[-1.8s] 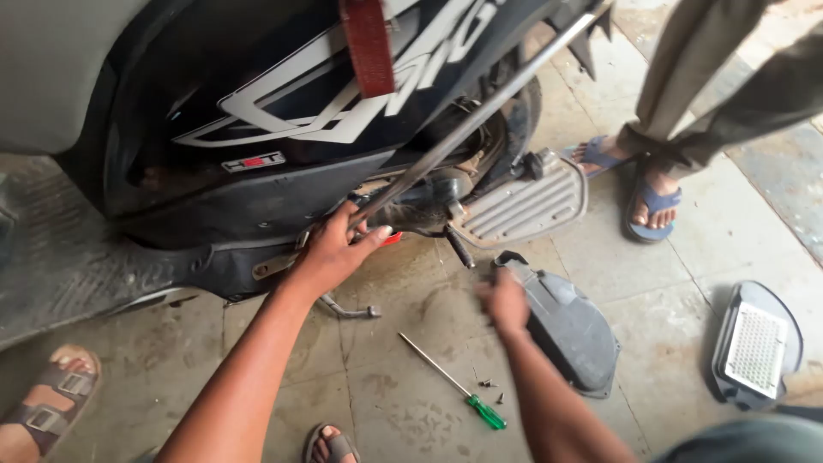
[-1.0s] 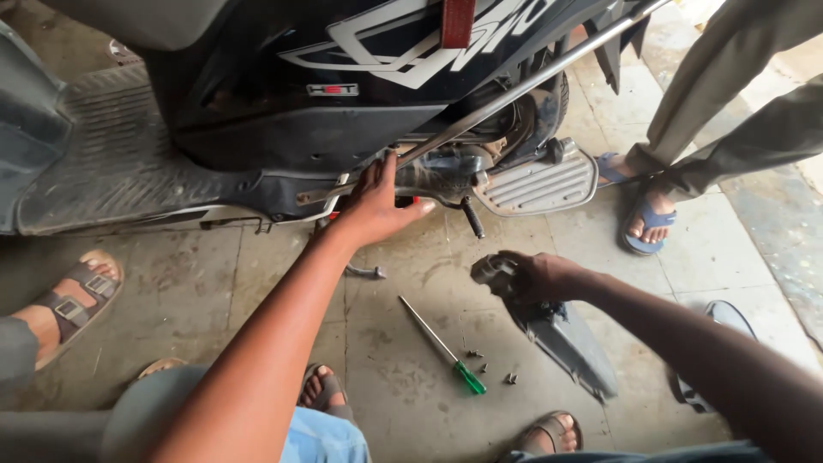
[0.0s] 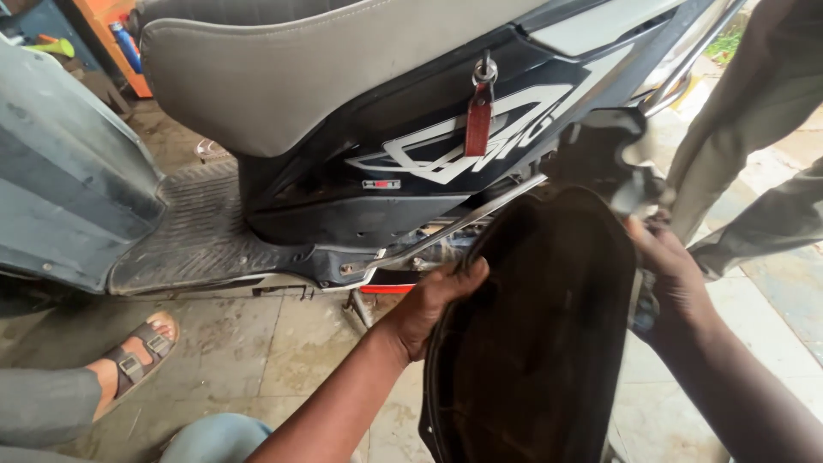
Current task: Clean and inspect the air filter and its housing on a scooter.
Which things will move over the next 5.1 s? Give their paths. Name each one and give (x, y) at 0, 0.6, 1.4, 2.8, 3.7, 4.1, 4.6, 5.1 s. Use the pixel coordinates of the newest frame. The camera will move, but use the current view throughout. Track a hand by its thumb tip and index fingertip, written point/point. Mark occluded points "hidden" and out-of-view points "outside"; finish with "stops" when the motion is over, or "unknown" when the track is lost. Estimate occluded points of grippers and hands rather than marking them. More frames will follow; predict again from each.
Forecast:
black plastic air filter cover: (534, 322) (527, 327) (550, 354) (515, 379) (496, 378) (504, 387) (515, 400) (516, 401)
dark cleaning rag: (644, 306) (632, 233) (600, 228) (716, 223) (591, 248) (580, 270) (531, 275) (515, 304)
left hand: (483, 262)/(516, 264) (492, 269)/(494, 267) (512, 318)/(532, 264) (487, 331)/(521, 290) (475, 323)/(509, 297) (483, 331)/(512, 300) (497, 333)/(506, 316) (507, 346)/(522, 316)
right hand: (636, 220)/(603, 209) (658, 234)/(647, 194) (608, 238)/(608, 211) (715, 192)/(698, 210) (598, 267)/(590, 231) (581, 263)/(573, 242) (526, 312)/(482, 273) (530, 323)/(500, 293)

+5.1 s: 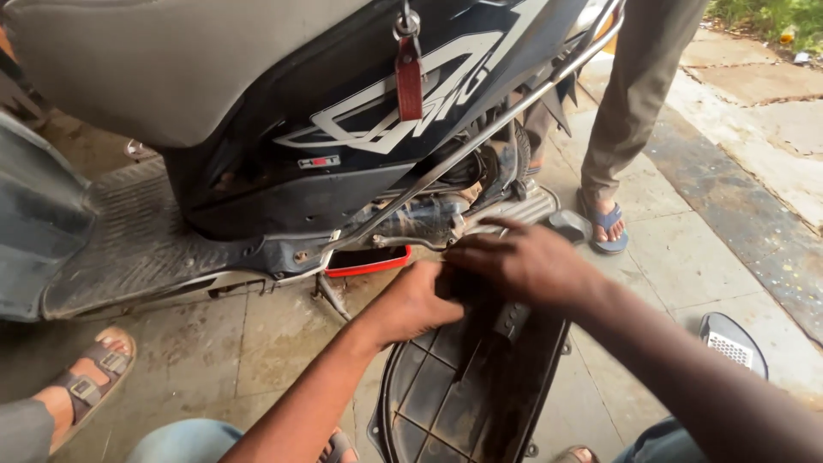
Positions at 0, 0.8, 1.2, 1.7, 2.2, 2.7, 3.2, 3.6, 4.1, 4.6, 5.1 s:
black plastic air filter cover: (476, 360) (500, 322) (496, 332) (507, 286) (497, 292) (474, 261) (458, 241) (476, 233) (472, 247) (457, 242) (439, 234)
dark cleaning rag: (465, 264) (442, 228) (439, 274) (430, 237) (446, 279) (426, 276) (440, 290) (421, 262) (458, 273) (433, 319) (399, 310)
left hand: (462, 307)/(475, 274) (407, 246)/(435, 242) (398, 253)/(417, 272) (391, 235)/(427, 235) (391, 227)/(412, 247) (393, 236)/(400, 205) (388, 237)/(388, 194) (398, 247)/(398, 199) (356, 215)/(378, 193) (334, 205)/(356, 185) (322, 206)/(344, 192)
right hand: (483, 281)/(449, 255) (442, 246)/(447, 204) (445, 301)/(442, 285) (433, 276)/(434, 245) (472, 290)/(457, 264) (423, 299)/(421, 259) (437, 292)/(422, 282) (420, 290)/(416, 277) (480, 293)/(478, 278) (449, 347)/(431, 327) (405, 336)/(401, 319)

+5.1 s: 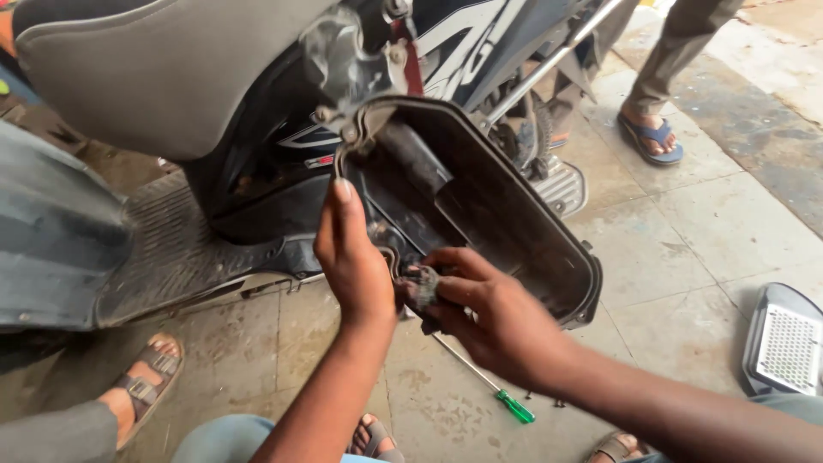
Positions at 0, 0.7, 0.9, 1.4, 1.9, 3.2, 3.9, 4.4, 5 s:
black plastic air filter cover: (460, 212) (461, 226) (439, 213) (441, 224) (473, 250) (474, 287) (483, 321) (507, 309) (519, 303)
dark cleaning rag: (422, 291) (424, 323) (451, 319) (426, 312) (432, 280) (462, 203) (485, 227) (498, 194) (501, 203)
left hand: (339, 191)/(361, 175) (388, 159)/(394, 129) (347, 147)/(363, 134) (359, 157)/(375, 146) (402, 172)/(416, 173) (427, 187)/(435, 167) (465, 220)/(472, 203) (474, 219)/(481, 211) (484, 225)/(483, 212)
right hand: (429, 317)/(424, 300) (440, 344)/(436, 333) (487, 346)/(476, 344) (454, 351)/(431, 323) (460, 314)/(456, 306) (466, 253)/(456, 220) (488, 295)/(459, 272) (515, 226)/(492, 187) (500, 229)/(497, 191)

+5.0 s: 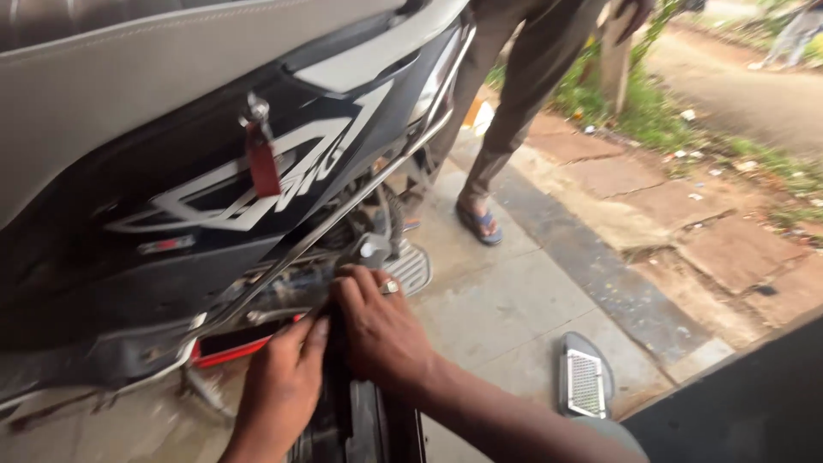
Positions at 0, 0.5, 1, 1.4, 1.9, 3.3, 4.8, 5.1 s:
black plastic air filter cover: (363, 399) (360, 411) (366, 403) (365, 418) (372, 416) (342, 395) (339, 402) (346, 416)
dark cleaning rag: (339, 298) (365, 266) (339, 304) (340, 310) (323, 310) (343, 277) (320, 285) (304, 331)
left hand: (323, 323)/(323, 309) (308, 318)/(317, 310) (293, 303)/(315, 314) (317, 316)/(329, 302) (308, 312)/(317, 302) (296, 331)/(300, 278) (278, 348)/(281, 292) (285, 359)/(292, 306)
right hand: (340, 324)/(334, 287) (382, 261)/(385, 242) (360, 303)/(353, 265) (338, 327)/(330, 282) (327, 311)/(327, 272) (352, 299)/(349, 270) (323, 348)/(310, 308) (320, 386)/(308, 364)

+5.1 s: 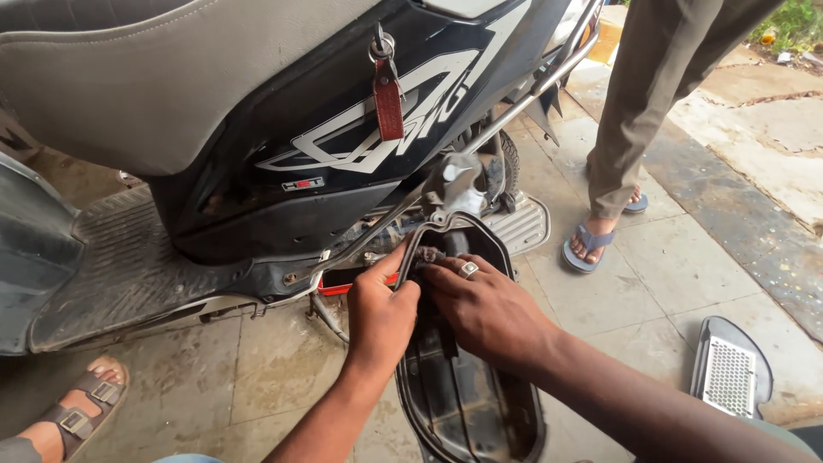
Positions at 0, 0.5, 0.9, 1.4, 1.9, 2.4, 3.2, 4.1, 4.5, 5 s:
black plastic air filter cover: (465, 345) (459, 321) (422, 280) (454, 307) (434, 296) (424, 277) (416, 279) (401, 260) (403, 267) (411, 272)
dark cleaning rag: (431, 261) (417, 238) (415, 342) (434, 229) (475, 224) (450, 257) (415, 259) (422, 284) (424, 301) (412, 277)
left hand: (412, 285)/(419, 238) (398, 279)/(397, 230) (363, 247)/(357, 190) (383, 268)/(379, 219) (374, 255)/(374, 197) (370, 246)/(369, 182) (351, 242)/(350, 186) (342, 237)/(342, 183) (337, 244)/(342, 194) (341, 240)/(348, 204)
right hand: (444, 313)/(433, 292) (428, 266)/(428, 227) (450, 363)/(451, 361) (435, 302)/(421, 257) (491, 242)/(486, 200) (462, 319)/(447, 278) (445, 304)/(414, 251) (463, 317)/(435, 281) (448, 329)/(411, 298) (444, 299)/(423, 277)

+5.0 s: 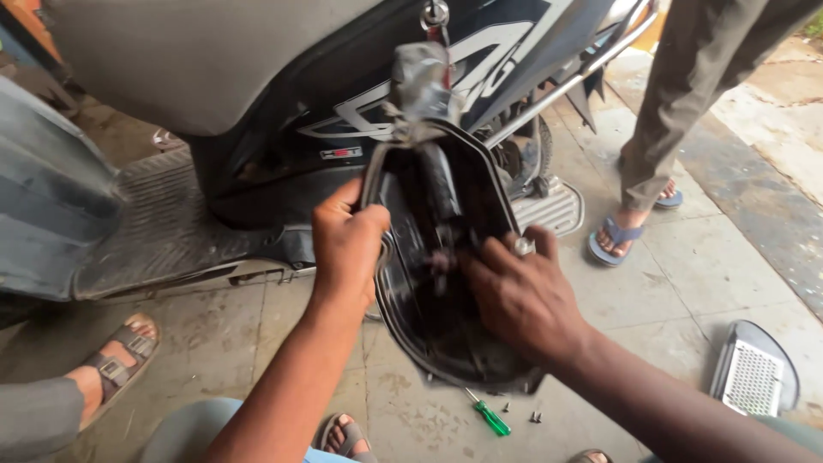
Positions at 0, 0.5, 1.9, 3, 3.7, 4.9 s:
black plastic air filter cover: (450, 255) (453, 240) (430, 194) (367, 178) (446, 229) (501, 178)
dark cleaning rag: (450, 260) (430, 304) (421, 279) (507, 353) hidden (637, 155)
left hand: (383, 217)/(393, 182) (383, 214)/(392, 165) (357, 200)/(331, 121) (282, 162)/(275, 101) (375, 166)/(362, 130) (421, 234)/(429, 185)
right hand: (481, 285)/(461, 261) (452, 355)/(420, 313) (434, 341)/(420, 287) (531, 350)/(523, 344) (498, 262)/(494, 267) (673, 145)/(657, 136)

